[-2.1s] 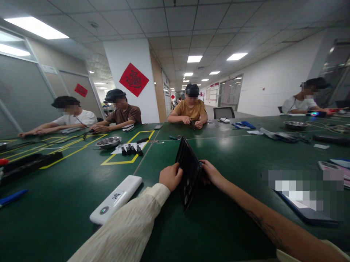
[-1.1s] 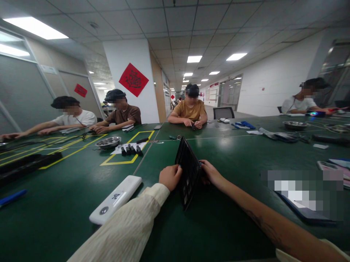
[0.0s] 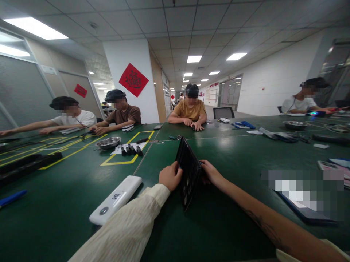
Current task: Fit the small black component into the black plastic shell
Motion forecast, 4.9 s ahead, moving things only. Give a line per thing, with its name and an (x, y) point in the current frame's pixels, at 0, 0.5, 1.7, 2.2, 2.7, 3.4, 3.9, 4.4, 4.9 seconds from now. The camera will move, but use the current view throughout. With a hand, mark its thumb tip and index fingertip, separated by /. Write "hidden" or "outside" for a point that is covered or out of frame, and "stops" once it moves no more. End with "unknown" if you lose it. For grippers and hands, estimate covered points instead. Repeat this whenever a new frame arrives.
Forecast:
small black hinge component: (203, 175) (203, 175) (204, 176) (203, 176) (204, 176) (204, 176) (202, 176) (194, 164) (201, 162)
left hand: (180, 168)/(179, 170) (180, 166)/(179, 171) (180, 168)/(179, 175) (180, 167)/(179, 174) (180, 167)/(179, 174) (180, 167)/(179, 173) (180, 167)/(180, 173) (182, 169)/(187, 168) (190, 179)/(196, 173)
right hand: (200, 164)/(197, 163) (200, 164)/(197, 163) (200, 165)/(197, 164) (200, 165)/(196, 164) (200, 164)/(196, 163) (200, 164)/(197, 163) (199, 165)/(197, 163) (201, 162)/(201, 153) (206, 160)/(205, 152)

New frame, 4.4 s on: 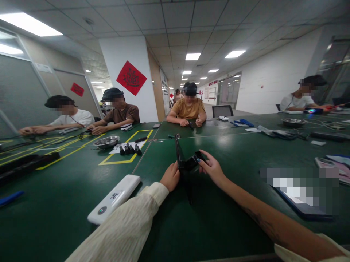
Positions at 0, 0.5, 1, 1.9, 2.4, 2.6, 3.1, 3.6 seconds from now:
black plastic shell: (183, 169) (192, 173) (192, 177) (197, 169) (199, 161) (204, 155) (217, 149) (241, 148)
small black hinge component: (192, 162) (199, 160) (198, 159) (198, 153) stops
left hand: (180, 167)/(185, 166) (189, 177)/(194, 171) unknown
right hand: (199, 160)/(200, 151) (204, 158)/(203, 150) (200, 160)/(199, 152) (182, 200)/(178, 171) (184, 184)/(176, 178) (188, 175)/(186, 169) (210, 160)/(206, 156) (232, 156)/(230, 152)

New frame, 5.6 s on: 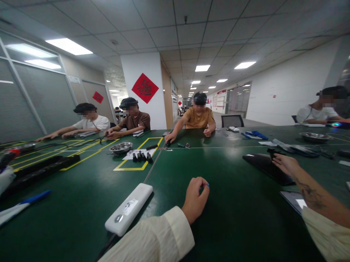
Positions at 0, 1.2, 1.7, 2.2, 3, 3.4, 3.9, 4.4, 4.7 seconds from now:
black plastic shell: (269, 168) (269, 168) (276, 167) (277, 167) (202, 175) (193, 187) (200, 185) stops
small black hinge component: (275, 156) (167, 196) stops
left hand: (206, 186)/(207, 189) (233, 242)/(231, 232) (235, 243)/(230, 232) (234, 242)/(234, 231) (234, 242)/(240, 240) (235, 240)/(241, 239) (233, 230)/(236, 230) (234, 230)/(243, 233) (229, 213)/(232, 214)
right hand: (278, 157)/(271, 153) (187, 186)/(179, 182) (260, 165)/(266, 158) (261, 165)/(268, 159) (192, 188)/(200, 171) (189, 176)/(194, 172) (223, 167)/(223, 163) stops

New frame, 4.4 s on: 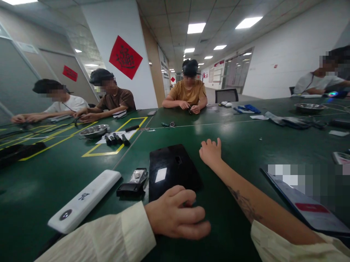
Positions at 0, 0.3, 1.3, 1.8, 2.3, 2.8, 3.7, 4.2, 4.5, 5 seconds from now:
small black hinge component: (134, 183) (134, 183) (134, 183) (134, 183) (134, 183) (134, 183) (134, 183) (131, 184) (161, 145) (176, 152)
left hand: (198, 223)/(206, 228) (195, 203)/(198, 204) (198, 214)/(205, 216) (199, 218)/(205, 219) (196, 220)/(207, 222) (196, 226)/(206, 225) outside outside outside outside/(206, 260)
right hand: (202, 148)/(203, 145) (202, 148)/(204, 145) (202, 148)/(204, 144) (228, 141)/(233, 133) (246, 139)/(255, 139) (229, 141)/(227, 143) (118, 222)/(110, 194) (124, 202)/(113, 191) (155, 146)/(157, 138) (168, 146)/(169, 142)

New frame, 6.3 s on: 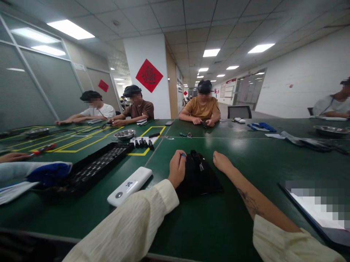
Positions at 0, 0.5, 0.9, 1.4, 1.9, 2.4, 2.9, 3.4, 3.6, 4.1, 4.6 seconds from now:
black plastic shell: (199, 175) (193, 178) (193, 178) (193, 176) (195, 169) (197, 163) (197, 163) (193, 164) stops
small black hinge component: (197, 160) (193, 159) (192, 155) hidden hidden hidden hidden (205, 167) stops
left hand: (183, 156)/(186, 158) (185, 157)/(191, 162) (188, 159)/(191, 165) (175, 150)/(177, 155) (171, 151)/(175, 155) (188, 159)/(188, 164) (188, 160)/(186, 166) (187, 159)/(185, 166) (188, 159)/(186, 168) (188, 159)/(185, 171) (188, 159)/(187, 168)
right hand: (214, 158)/(214, 158) (198, 155)/(192, 152) (190, 164)/(184, 163) (193, 160)/(188, 151) unknown

